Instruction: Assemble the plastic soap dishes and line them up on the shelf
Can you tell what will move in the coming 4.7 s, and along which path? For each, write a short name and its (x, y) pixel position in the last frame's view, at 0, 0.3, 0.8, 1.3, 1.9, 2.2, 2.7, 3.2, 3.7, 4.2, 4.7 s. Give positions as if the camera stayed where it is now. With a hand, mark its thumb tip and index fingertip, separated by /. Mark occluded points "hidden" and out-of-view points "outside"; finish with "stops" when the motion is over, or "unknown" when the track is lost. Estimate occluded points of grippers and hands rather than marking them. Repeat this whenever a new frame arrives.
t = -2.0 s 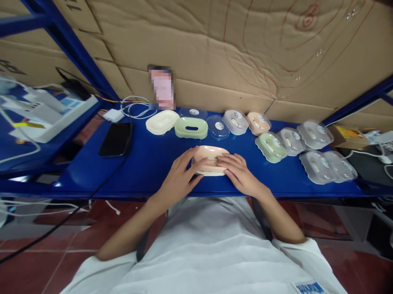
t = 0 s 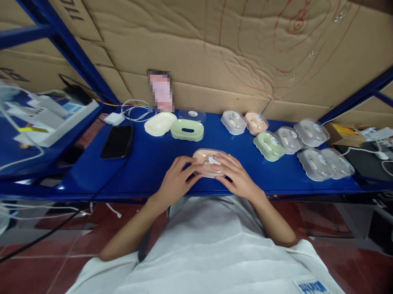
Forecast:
peach soap dish: (210, 163) (228, 143) (244, 141) stops
clear plastic lid: (211, 160) (229, 140) (245, 138) stops
green slotted soap tray: (187, 130) (187, 130) (189, 135) (202, 138) (201, 156) (197, 158) (182, 150) (191, 153) (208, 137) stops
cream soap dish base: (160, 124) (160, 124) (160, 124) (169, 143) (195, 168) (196, 164) (182, 153) (191, 155) hidden hidden hidden
clear plastic lid: (192, 116) (192, 116) (192, 116) (192, 116) (192, 116) (192, 116) (191, 117) (196, 124) (208, 131) stops
left hand: (201, 174)/(203, 166) (203, 176)/(207, 163) (190, 161)/(189, 161) (174, 159)/(175, 151) (190, 170)/(195, 154) (189, 170)/(192, 163) (180, 162)/(181, 159) (183, 163)/(186, 158) (204, 148)/(208, 126) (200, 146)/(205, 127) (209, 147)/(207, 130)
right hand: (217, 178)/(208, 166) (229, 165)/(225, 149) (197, 148)/(192, 137) (206, 150)/(204, 142) (205, 171)/(202, 161) (208, 173)/(197, 165) (194, 128)/(191, 117) (203, 130)/(199, 122) (217, 143)/(206, 134) (215, 148)/(206, 135) (213, 144)/(208, 133)

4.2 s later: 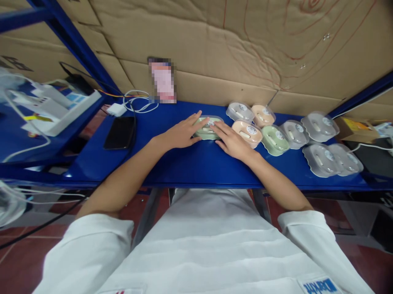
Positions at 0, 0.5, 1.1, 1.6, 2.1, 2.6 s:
left hand: (202, 139)/(207, 119) (210, 139)/(209, 123) (210, 140)/(212, 121) (208, 140)/(210, 121) (209, 139)/(211, 123) (210, 136)/(212, 122)

